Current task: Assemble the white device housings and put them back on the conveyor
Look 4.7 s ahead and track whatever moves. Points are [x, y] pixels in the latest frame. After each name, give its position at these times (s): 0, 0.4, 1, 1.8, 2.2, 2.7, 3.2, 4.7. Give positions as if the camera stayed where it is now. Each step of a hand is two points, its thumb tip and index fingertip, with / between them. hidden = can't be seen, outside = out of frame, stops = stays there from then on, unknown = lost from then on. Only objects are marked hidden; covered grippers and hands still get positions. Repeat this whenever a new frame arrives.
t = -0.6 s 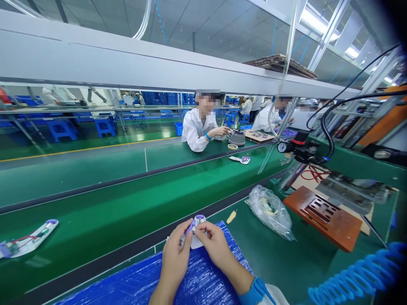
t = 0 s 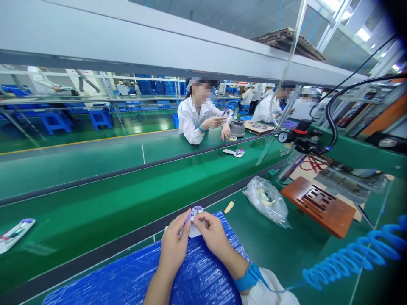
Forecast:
white and purple device housing: [195, 222] [195, 223] [197, 224] [162, 203] [119, 189] stops
left hand: [190, 221]/[191, 211] [190, 222]/[191, 210] [191, 222]/[194, 213] [163, 215]/[161, 205] [166, 213]/[166, 206] [170, 210]/[173, 206] [184, 219]/[190, 218] [193, 224]/[198, 218]
right hand: [194, 220]/[193, 223] [195, 220]/[193, 223] [195, 221]/[193, 225] [188, 192]/[188, 196] [180, 182]/[181, 183] [210, 168]/[211, 170] [191, 211]/[182, 215] [191, 211]/[186, 215]

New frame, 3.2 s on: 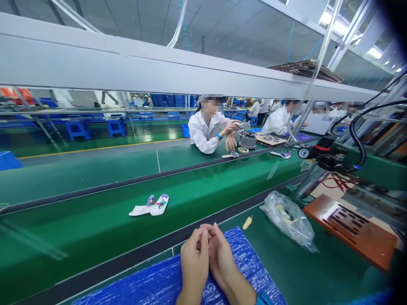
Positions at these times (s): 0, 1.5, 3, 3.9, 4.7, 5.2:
left hand: [206, 232]/[211, 232] [214, 238]/[218, 232] [228, 261]/[216, 239] [228, 263]/[218, 240] [227, 263]/[218, 241] [229, 269]/[221, 246]

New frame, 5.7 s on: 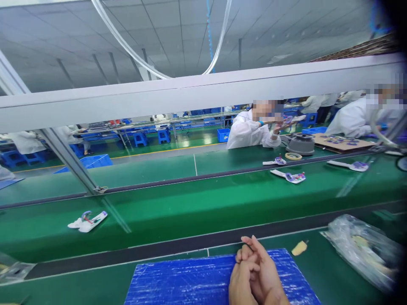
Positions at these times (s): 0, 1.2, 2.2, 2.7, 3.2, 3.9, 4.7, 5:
white and purple device housing: [289, 176] [289, 176] [296, 185] [260, 183] [245, 186] [236, 254] [235, 257] [237, 258]
right hand: [252, 236]/[245, 240] [258, 233]/[247, 238] [304, 184]/[301, 186] [276, 183]/[278, 183] [252, 180]/[252, 185] [243, 249]/[241, 258] [241, 254]/[240, 258] [242, 253]/[241, 258]

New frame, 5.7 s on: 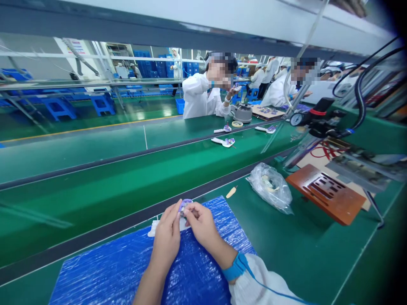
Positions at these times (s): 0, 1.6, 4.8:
white and purple device housing: [179, 219] [122, 173] hidden
white and purple device housing: [223, 141] [223, 141] [207, 213]
left hand: [180, 214]/[184, 202] [178, 206]/[182, 205] [188, 207]/[187, 198]
right hand: [186, 210]/[185, 213] [211, 178]/[208, 179] [191, 207]/[190, 207]

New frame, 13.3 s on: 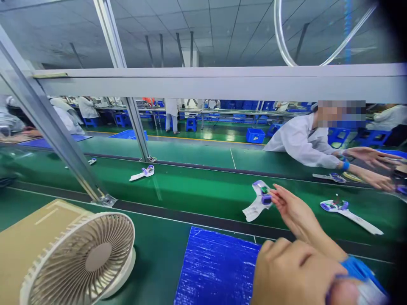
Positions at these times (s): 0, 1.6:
white and purple device housing: [259, 201] [286, 265]
left hand: [337, 283]/[338, 276] [274, 303]/[261, 285]
right hand: [274, 191]/[272, 188] [304, 251]/[294, 247]

